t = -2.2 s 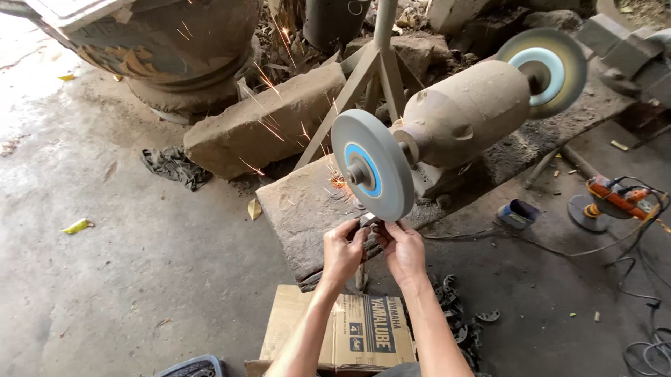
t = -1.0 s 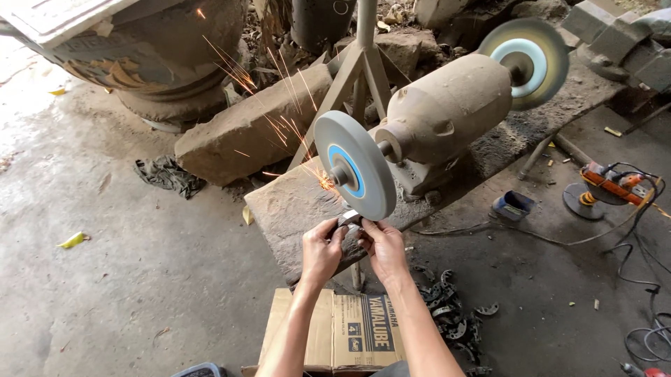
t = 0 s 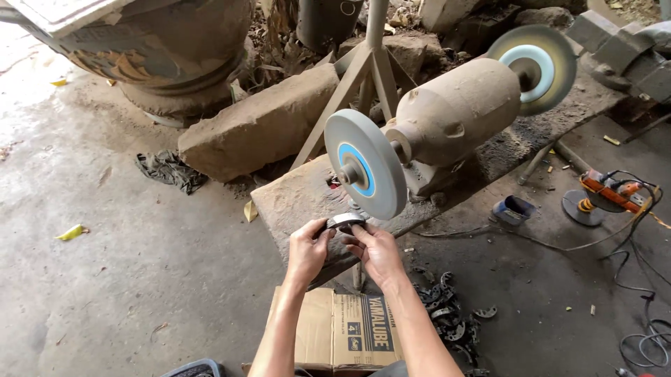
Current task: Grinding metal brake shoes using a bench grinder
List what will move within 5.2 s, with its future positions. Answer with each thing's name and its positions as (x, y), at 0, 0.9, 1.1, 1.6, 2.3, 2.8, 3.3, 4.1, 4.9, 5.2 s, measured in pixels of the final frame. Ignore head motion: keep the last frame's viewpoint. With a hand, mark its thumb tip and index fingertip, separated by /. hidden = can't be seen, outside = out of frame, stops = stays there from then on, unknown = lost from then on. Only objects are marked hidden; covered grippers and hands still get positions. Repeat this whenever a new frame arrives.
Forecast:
left hand: (333, 231)/(332, 220) (338, 228)/(339, 219) (338, 233)/(337, 221) (341, 230)/(342, 221) (338, 237)/(341, 227) (339, 233)/(342, 224) (343, 229)/(346, 220) (337, 232)/(339, 223) (329, 234)/(330, 223) (338, 238)/(342, 229)

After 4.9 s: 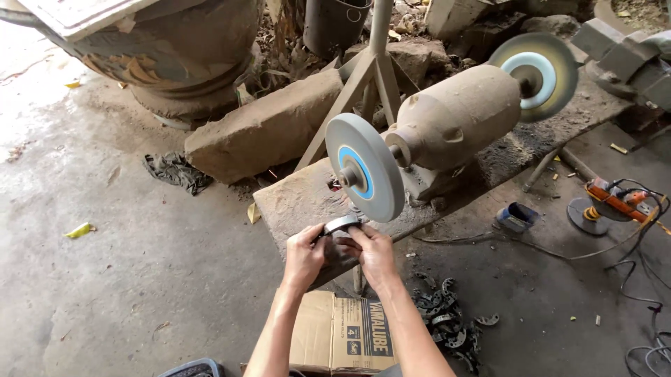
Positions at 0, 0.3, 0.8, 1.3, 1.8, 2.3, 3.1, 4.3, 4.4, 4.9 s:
curved metal brake shoe: (340, 224) (343, 223) (345, 220) (342, 223) (343, 228) (360, 228) (362, 229) (360, 228) (359, 227) (375, 229)
left hand: (329, 237)/(329, 225) (338, 240)/(341, 231) (337, 235)/(339, 226) (329, 238)/(329, 227) (336, 243)/(337, 233) (363, 245)/(366, 251) (364, 245)/(370, 245) (355, 245)/(356, 234) (348, 244)/(349, 231) (373, 225)/(376, 229)
right hand: (348, 228)/(347, 224) (354, 224)/(352, 221) (356, 219)/(353, 218) (351, 226)/(348, 224) (354, 227)/(353, 225) (370, 222)/(370, 223) (374, 222)/(376, 223) (367, 224)/(368, 221) (367, 224)/(368, 221) (394, 214)/(394, 213)

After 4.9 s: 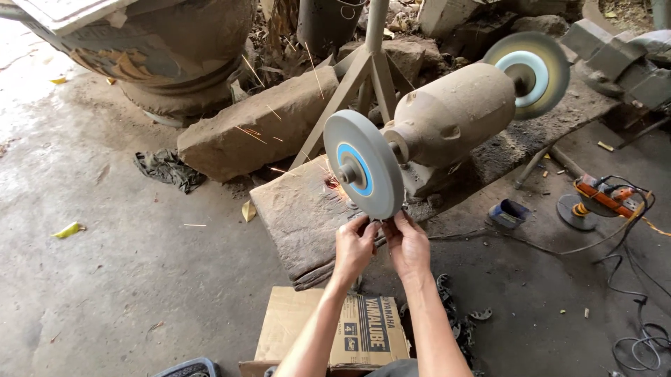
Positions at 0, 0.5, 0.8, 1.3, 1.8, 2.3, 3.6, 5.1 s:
curved metal brake shoe: (377, 223) (357, 220) (372, 216) (364, 216) (357, 221) (364, 215) (303, 335) (357, 223)
left hand: (375, 219)/(378, 223) (346, 233)/(346, 222) (359, 215)/(361, 217) (358, 223)/(361, 226) (354, 241)/(358, 245) (349, 220)/(352, 210) (308, 368)/(313, 357) (346, 235)/(348, 234)
right hand: (397, 209)/(396, 208) (367, 220)/(368, 218) (381, 216)/(380, 216) (377, 214)/(378, 212) (363, 222)/(364, 217) (378, 216)/(377, 215) (304, 320)/(302, 325) (367, 225)/(366, 222)

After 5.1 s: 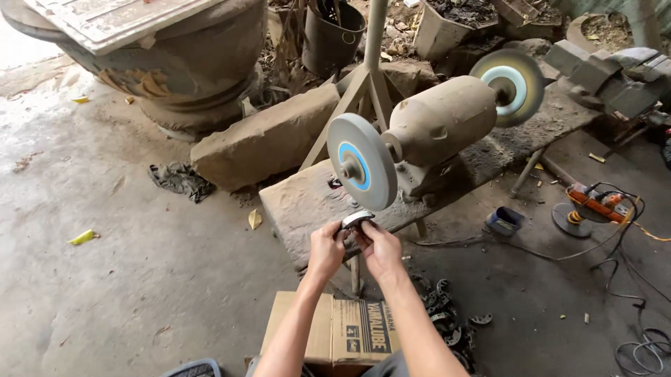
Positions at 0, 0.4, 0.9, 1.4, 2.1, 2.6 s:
curved metal brake shoe: (355, 220) (348, 214) (344, 211) (342, 212) (365, 216) (350, 230)
left hand: (345, 230)/(347, 229) (344, 224)/(345, 226) (340, 220)/(339, 219) (333, 221)/(333, 217) (360, 222)/(359, 212) (351, 247)/(344, 231)
right hand: (365, 222)/(364, 220) (359, 215)/(358, 214) (354, 212)/(352, 211) (350, 217)/(349, 214) (379, 217)/(379, 214) (356, 223)/(356, 221)

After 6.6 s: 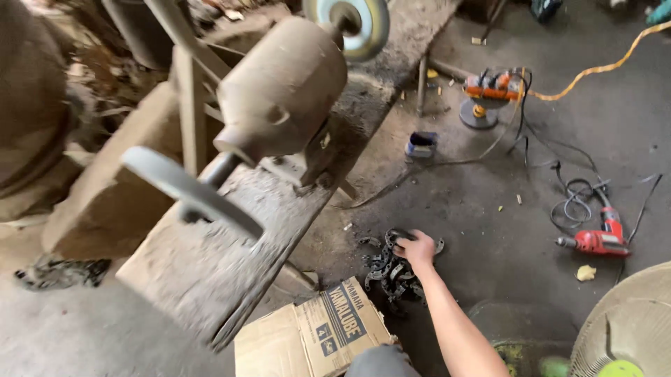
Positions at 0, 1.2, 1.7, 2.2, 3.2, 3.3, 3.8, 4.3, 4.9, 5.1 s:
curved metal brake shoe: (399, 236) (248, 243) (253, 242) (245, 250) (261, 238) stops
left hand: (210, 366)/(204, 342) (239, 255)/(244, 255) (242, 250)/(246, 251) (236, 266)/(233, 263) (248, 244)/(250, 241) (246, 245)/(249, 242) (247, 244)/(251, 243) (244, 255)/(243, 248) (247, 248)/(248, 243) (248, 253)/(246, 248)
right hand: (399, 244)/(403, 234) (268, 229)/(267, 231) (273, 227)/(272, 229) (258, 241)/(257, 241) (283, 224)/(279, 229) (282, 225)/(278, 230) (283, 225)/(277, 231) (279, 231)/(275, 236) stops

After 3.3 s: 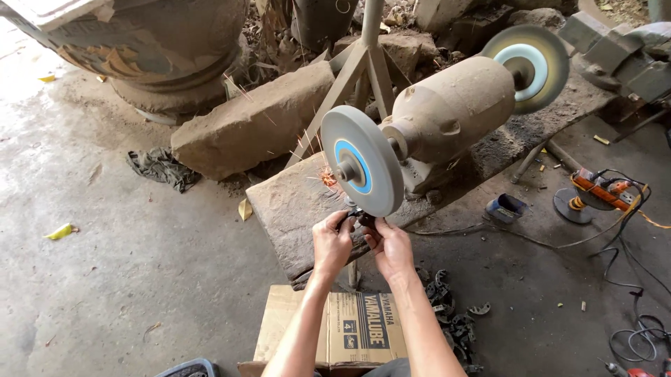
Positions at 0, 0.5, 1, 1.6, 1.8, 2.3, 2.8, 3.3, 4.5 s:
curved metal brake shoe: (361, 217) (361, 218) (358, 219) (361, 218) (359, 218) (344, 218) (350, 220) (357, 220) (357, 219)
left hand: (352, 217)/(356, 216) (354, 217)/(357, 217) (348, 224)/(349, 219) (354, 220)/(356, 216) (352, 224)/(352, 219) (335, 229)/(336, 222) (343, 229)/(345, 225) (349, 229)/(351, 224) (349, 228)/(351, 220)
right hand: (380, 215)/(373, 218) (381, 215)/(373, 218) (375, 219)/(369, 221) (379, 217)/(371, 219) (375, 218)/(369, 220) (359, 218)/(355, 217) (367, 217)/(363, 216) (375, 216)/(372, 214) (372, 215)/(369, 215)

